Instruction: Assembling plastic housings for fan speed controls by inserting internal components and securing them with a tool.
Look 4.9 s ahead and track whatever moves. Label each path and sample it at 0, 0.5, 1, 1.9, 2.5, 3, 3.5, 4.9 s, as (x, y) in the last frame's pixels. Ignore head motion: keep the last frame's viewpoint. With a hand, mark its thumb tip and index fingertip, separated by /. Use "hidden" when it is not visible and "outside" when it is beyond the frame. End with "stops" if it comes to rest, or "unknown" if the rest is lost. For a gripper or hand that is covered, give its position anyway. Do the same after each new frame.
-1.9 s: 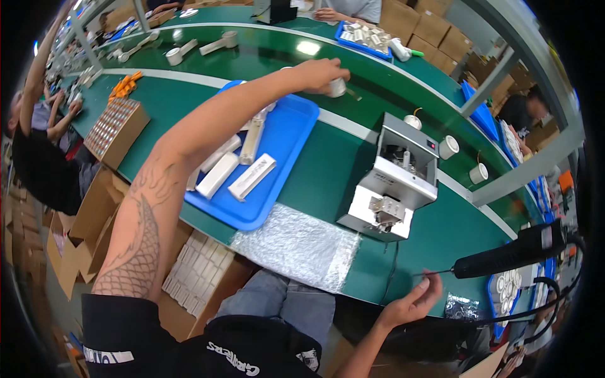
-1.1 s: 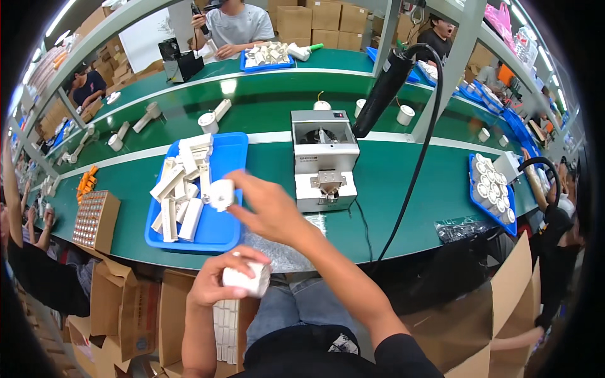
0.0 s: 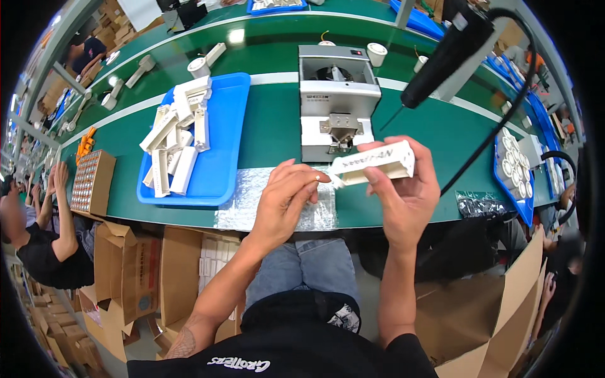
white cylindrical fan head: hidden hidden (292, 188) (290, 189) (290, 189) (289, 190) (290, 191) (303, 196)
white fan handle housing: (372, 163) (344, 168) (324, 176) (308, 175) (308, 174) (311, 176) (312, 176) (320, 173)
left hand: (314, 186)/(324, 180) (314, 195)/(317, 191) (311, 206)/(305, 161) (316, 208)/(306, 158) (313, 208)/(307, 167) (317, 208)/(306, 164) (317, 208)/(306, 170) (316, 199)/(307, 170)
right hand: (362, 169)/(386, 141) (329, 181)/(349, 145) (316, 191)/(325, 152) (310, 189)/(310, 150) (308, 188)/(305, 150) (313, 190)/(312, 152) (312, 189)/(311, 153) (338, 204)/(330, 201)

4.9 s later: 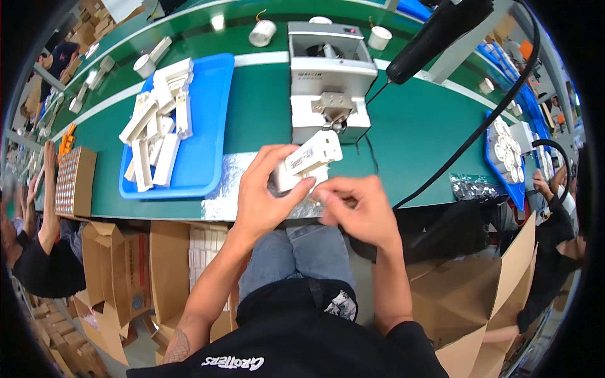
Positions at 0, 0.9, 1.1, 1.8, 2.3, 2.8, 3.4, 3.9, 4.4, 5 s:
black electric screwdriver: (437, 40) (425, 44) (402, 45) (426, 81) (423, 79) (409, 45) (466, 93) (426, 77) (410, 73) (400, 38)
white cylindrical fan head: (295, 180) (307, 172) (307, 172) (309, 174) (310, 173) (309, 172) (312, 172) (309, 174) (309, 173) (308, 169)
white fan handle housing: (313, 154) (315, 139) (316, 139) (324, 140) (329, 139) (321, 139) (327, 137) (325, 139) (323, 139) (313, 136)
left hand: (309, 183)/(298, 152) (318, 190)/(307, 151) (317, 191)/(307, 148) (319, 190)/(308, 144) (321, 189)/(309, 143) (318, 188)/(307, 146) (322, 188)/(309, 143) (321, 190)/(307, 144) (322, 189)/(308, 146) (316, 185)/(305, 144)
right hand: (332, 187)/(324, 184) (481, 12)/outside outside (531, 111)/(423, 3) (474, 2)/outside (506, 13)/outside (544, 78)/(431, 58) (495, 21)/outside outside outside

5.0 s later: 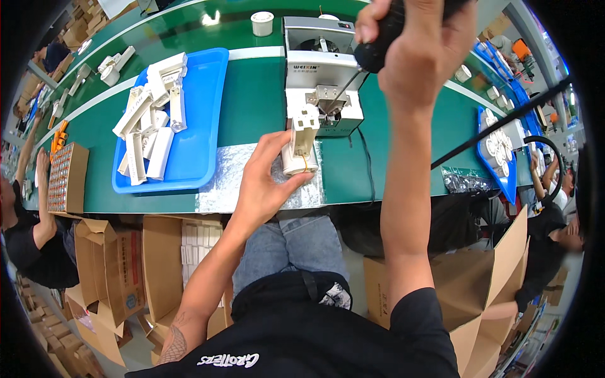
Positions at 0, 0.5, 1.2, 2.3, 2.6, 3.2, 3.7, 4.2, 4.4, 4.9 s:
black electric screwdriver: (389, 33) (440, 65) (400, 62) (468, 82) (476, 93) outside stops
white cylindrical fan head: (299, 162) (298, 163) (298, 164) (173, 22) (159, 56) stops
white fan handle housing: (303, 129) (309, 127) (312, 129) outside (165, 39) stops
white cylindrical fan head: (262, 24) (262, 24) (262, 24) (262, 24) (262, 24) (160, 20) (199, 250) (279, 158) (291, 174) (284, 171)
white fan handle housing: (178, 108) (178, 108) (178, 108) (178, 108) (178, 108) (178, 108) (190, 107) (329, 119) (368, 131) (339, 144)
left hand: (307, 177)/(296, 137) (309, 176)/(298, 131) (309, 176)/(298, 132) (192, 41)/(178, 42) (223, 15)/(212, 13) (195, 14)/(203, 6) (190, 277)/(197, 264) (290, 184)/(296, 174) (300, 173)/(306, 164) (299, 174)/(304, 165)

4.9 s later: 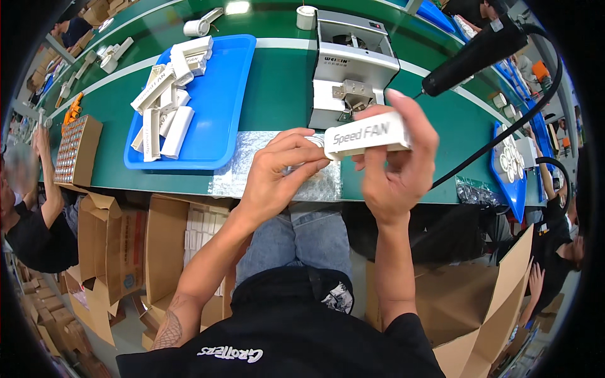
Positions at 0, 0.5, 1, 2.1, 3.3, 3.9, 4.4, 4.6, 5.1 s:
black electric screwdriver: (473, 57) (473, 57) (473, 57) (473, 57) (473, 57) (456, 34) (452, 30) (418, 29) (462, 86)
white fan handle housing: (367, 136) (339, 139) (325, 145) (323, 142) (332, 145) (319, 140) (329, 127) (330, 127) (335, 125)
left hand: (320, 165)/(326, 156) (316, 178)/(312, 135) (319, 180)/(315, 129) (323, 177)/(317, 135) (322, 174)/(318, 141) (319, 183)/(317, 138) (316, 175)/(315, 133) (317, 174)/(316, 133) (322, 175)/(318, 126)
right hand: (368, 129)/(393, 89) (341, 143)/(346, 104) (332, 150)/(331, 114) (332, 146)/(323, 107) (412, 152)/(406, 144) (466, 32)/(447, 19) unknown

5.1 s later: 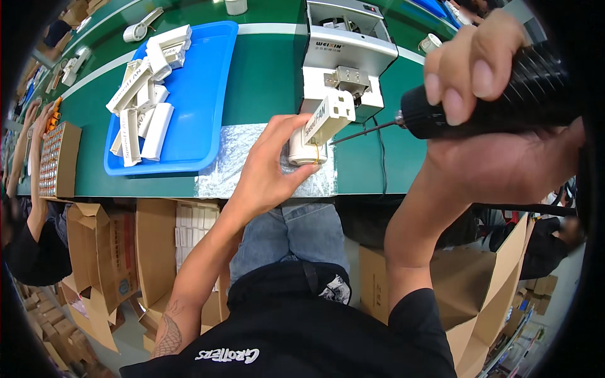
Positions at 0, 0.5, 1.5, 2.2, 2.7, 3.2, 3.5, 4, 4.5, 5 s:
black electric screwdriver: (492, 94) (453, 62) (431, 26) (450, 55) (437, 52) (431, 47) (477, 51) (435, 20) (474, 47) (449, 51)
white fan handle housing: (328, 117) (334, 120) (313, 116) (319, 115) (322, 115) (324, 115) (317, 114) (303, 112) (312, 113) (318, 106)

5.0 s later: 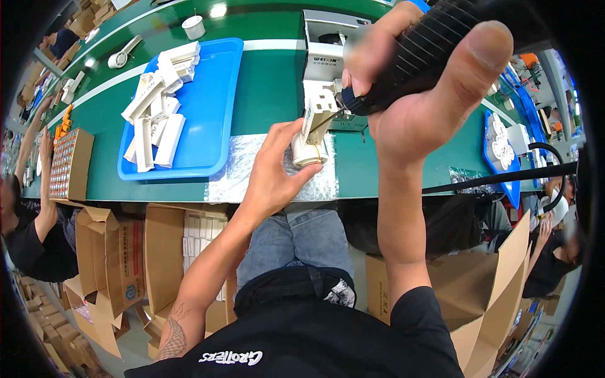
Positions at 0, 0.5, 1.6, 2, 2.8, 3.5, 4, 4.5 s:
black electric screwdriver: (421, 55) (405, 53) (422, 61) (391, 52) (525, 85) (469, 48) stops
white cylindrical fan head: (308, 153) (309, 152) (308, 154) (311, 152) (274, 19) (267, 13) stops
white fan handle housing: (319, 115) (319, 113) (319, 117) (324, 118) outside (277, 3) stops
white cylindrical fan head: hidden hidden hidden hidden (374, 2) (374, 2) (402, 22) (441, 274)
white fan handle housing: (169, 140) (169, 140) (169, 140) (169, 140) (169, 140) (169, 140) (169, 140) (203, 138)
left hand: (316, 167)/(305, 121) (317, 168)/(306, 121) (316, 169)/(306, 122) (317, 165)/(309, 118) (284, 27)/(277, 6) (457, 172)/(468, 153) (520, 344)/(506, 344) (212, 152)/(206, 143)

